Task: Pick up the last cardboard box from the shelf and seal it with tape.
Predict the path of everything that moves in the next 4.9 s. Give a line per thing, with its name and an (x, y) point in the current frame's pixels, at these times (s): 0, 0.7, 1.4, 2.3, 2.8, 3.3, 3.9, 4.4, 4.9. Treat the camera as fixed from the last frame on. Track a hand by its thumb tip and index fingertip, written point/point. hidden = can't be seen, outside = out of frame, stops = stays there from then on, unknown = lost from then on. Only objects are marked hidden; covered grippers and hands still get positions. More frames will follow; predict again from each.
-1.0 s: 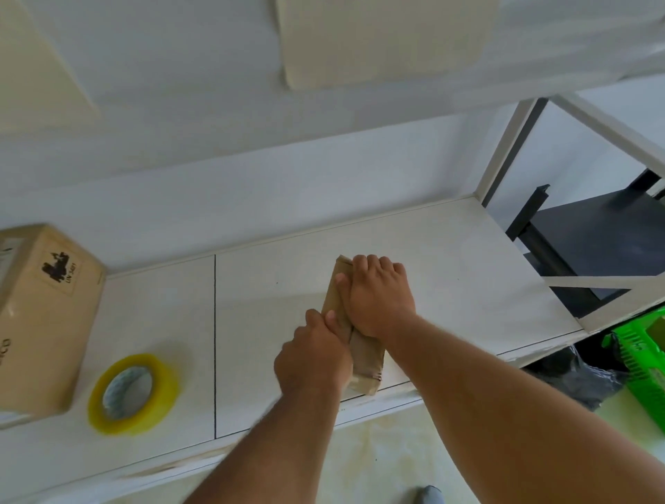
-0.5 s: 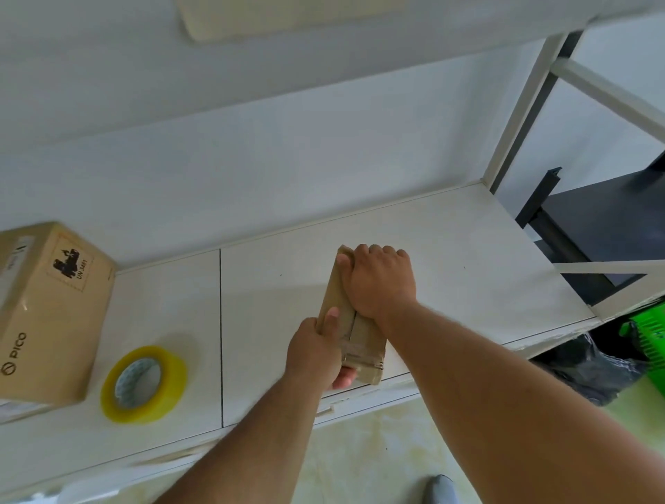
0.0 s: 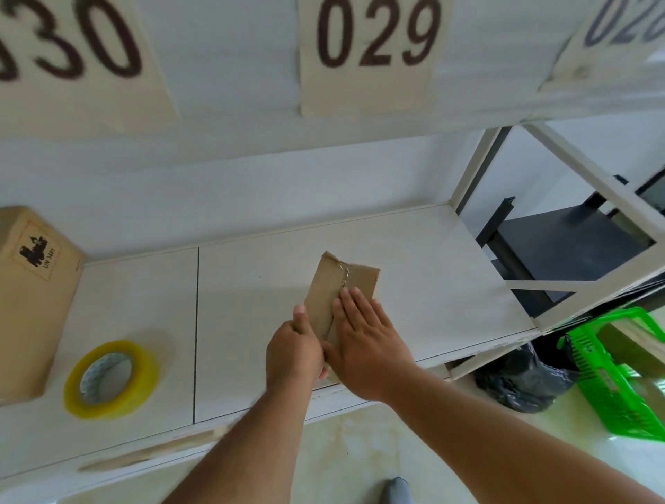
small brown cardboard box: (339, 314) (338, 312) (335, 309) (341, 303) (318, 309) (383, 358) outside outside outside
left hand: (294, 302)/(319, 340) (290, 301)/(317, 335) (293, 303)/(318, 331) (288, 300)/(311, 334) (281, 322)/(283, 323) (324, 361)/(348, 376) outside outside outside
right hand: (320, 337)/(337, 294) (322, 312)/(334, 275) (325, 264)/(342, 257) (334, 357)/(306, 339) (357, 344)/(333, 344) (447, 382)/(434, 372) outside outside outside

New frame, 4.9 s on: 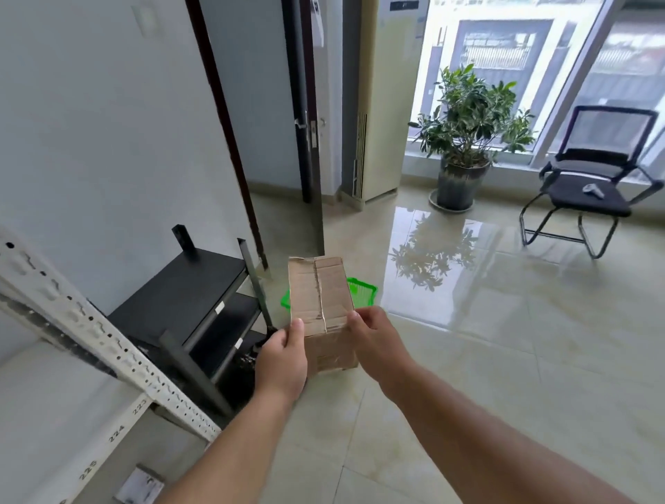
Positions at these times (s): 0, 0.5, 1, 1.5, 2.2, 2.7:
small brown cardboard box: (322, 313) (354, 250) (415, 205) (406, 195) (365, 188) (368, 221)
left hand: (297, 316)/(312, 335) (334, 249)/(346, 265) (407, 204)/(413, 221) (398, 200)/(403, 207) (371, 202)/(366, 203) (367, 231)/(364, 227)
right hand: (351, 309)/(348, 313) (379, 247)/(376, 253) (434, 203)/(431, 208) (422, 191)/(419, 195) (385, 186)/(374, 187) (382, 222)/(379, 224)

